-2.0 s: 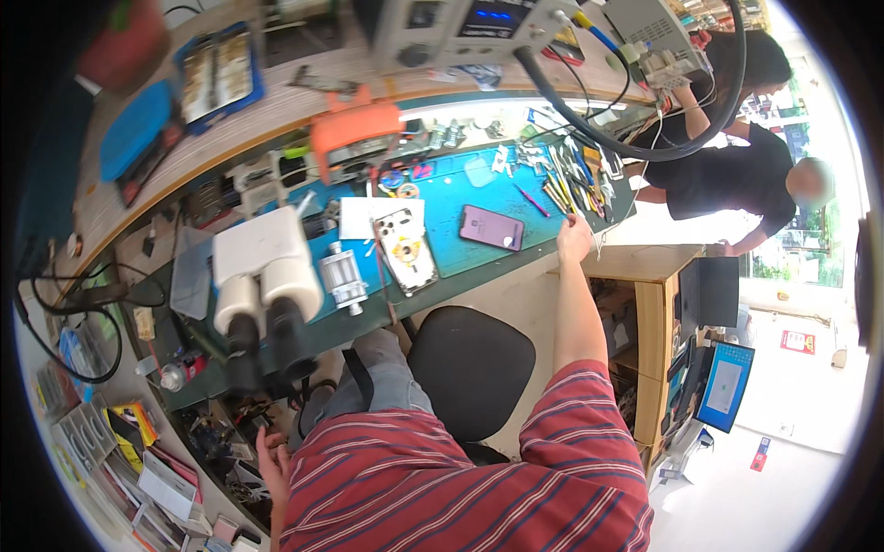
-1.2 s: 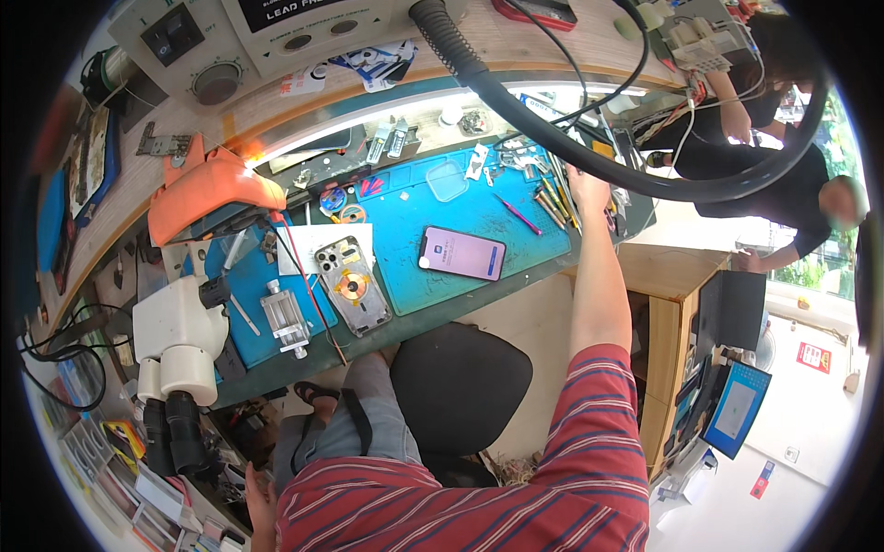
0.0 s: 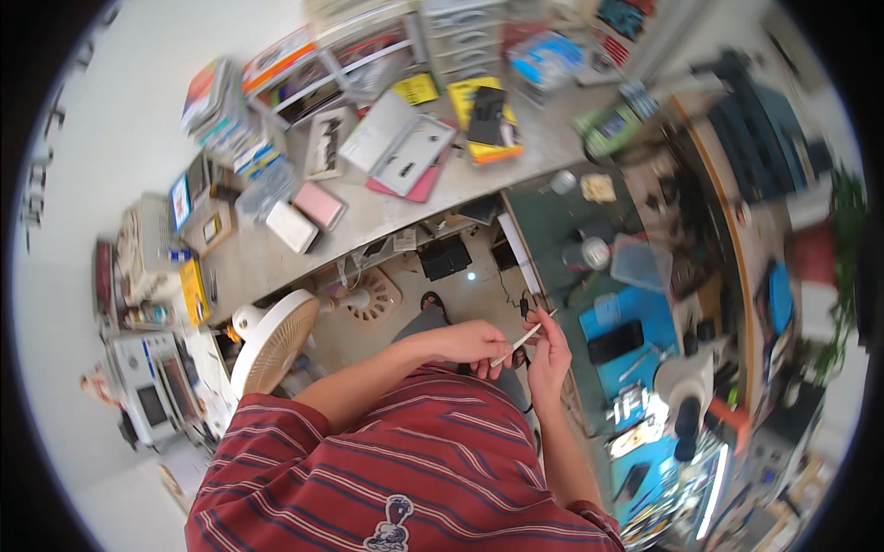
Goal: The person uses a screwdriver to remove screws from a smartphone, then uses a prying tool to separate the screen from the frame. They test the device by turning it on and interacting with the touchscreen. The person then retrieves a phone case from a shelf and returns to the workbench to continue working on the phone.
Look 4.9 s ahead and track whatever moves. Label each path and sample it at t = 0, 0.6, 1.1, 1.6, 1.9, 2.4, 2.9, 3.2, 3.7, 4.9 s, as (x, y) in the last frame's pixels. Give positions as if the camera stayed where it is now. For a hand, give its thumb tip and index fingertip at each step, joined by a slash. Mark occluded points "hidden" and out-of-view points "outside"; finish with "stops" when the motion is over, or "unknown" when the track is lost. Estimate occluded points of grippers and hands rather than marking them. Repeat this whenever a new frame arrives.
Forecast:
purple precision screwdriver: (647, 494) (647, 494) (647, 494) (647, 494) (647, 494) (647, 494) (647, 494) (647, 494) (647, 494) (603, 513)
metal tweezers with yellow end: (521, 341) (418, 172) (406, 178) (407, 179) (410, 178) (438, 198) (540, 406) (615, 517) (642, 497) (645, 501)
left hand: (510, 350)/(504, 368) (384, 216)/(375, 208) (397, 206)/(383, 195) (394, 207)/(383, 195) (389, 212)/(379, 200) (393, 207)/(404, 206) (513, 326)/(511, 334) (586, 416)/(575, 422) (641, 460)/(635, 467) (614, 495)/(609, 498)
right hand: (536, 331)/(539, 310) (401, 176)/(400, 166) (395, 181)/(392, 173) (394, 182)/(392, 174) (394, 180)/(394, 174) (412, 205)/(411, 199) (533, 394)/(539, 387) (599, 514)/(602, 515) (633, 496)/(641, 495) (595, 511)/(605, 513)

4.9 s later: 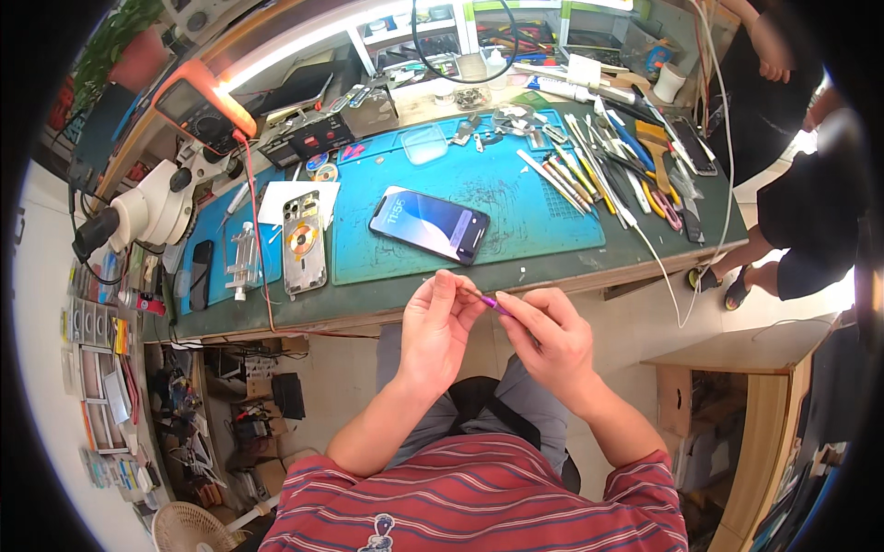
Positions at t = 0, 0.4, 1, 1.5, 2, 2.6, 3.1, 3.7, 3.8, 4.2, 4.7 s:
black smartphone with lit screen: (430, 225) (430, 225) (430, 225) (430, 225) (430, 225) (430, 225) (430, 225) (419, 230) (420, 230) (406, 158) (406, 170)
purple precision screwdriver: (495, 305) (471, 297) (480, 295) (477, 289) (489, 291) (500, 276) (496, 193) (474, 195) (476, 192) (527, 197) (491, 219)
left hand: (436, 276)/(458, 286) (419, 271)/(434, 279) (422, 267)/(441, 273) (423, 265)/(442, 270) (442, 266)/(455, 270) (472, 268)/(474, 252) (424, 279)/(446, 270) (440, 260)/(451, 240) (440, 260)/(449, 236) (430, 195)/(432, 168) (431, 195)/(430, 171)
right hand: (506, 319)/(503, 295) (479, 311)/(475, 284) (482, 304)/(480, 281) (485, 303)/(483, 279) (490, 299)/(489, 278) (499, 283)/(499, 259) (496, 203)/(501, 195) (475, 201)/(471, 199) (478, 201)/(472, 198) (518, 210)/(519, 193) (488, 228)/(489, 203)

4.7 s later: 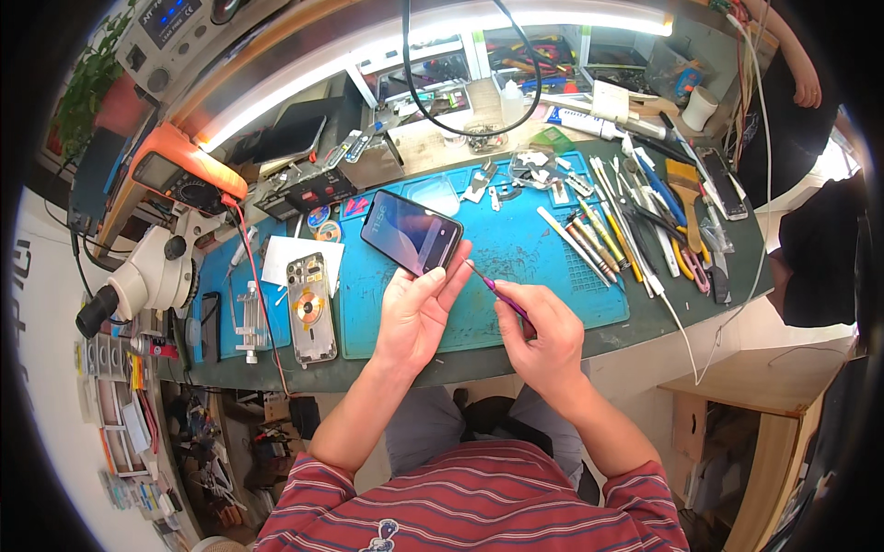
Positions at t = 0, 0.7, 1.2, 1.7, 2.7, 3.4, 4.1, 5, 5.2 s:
purple precision screwdriver: (506, 298) (491, 295) (488, 296) (485, 299) (481, 300) (484, 296) (489, 296) (499, 300) (500, 304)
left hand: (440, 270)/(438, 236) (439, 274)/(436, 245) (441, 274)/(437, 243) (440, 277)/(435, 238) (444, 280)/(437, 238) (449, 280)/(441, 240) stops
right hand: (503, 307)/(503, 285) (499, 313)/(497, 291) (497, 313)/(495, 291) (494, 316)/(492, 295) (491, 316)/(491, 294) (490, 311)/(500, 296) (486, 312)/(505, 300) (486, 312)/(505, 295) (485, 302)/(504, 289)

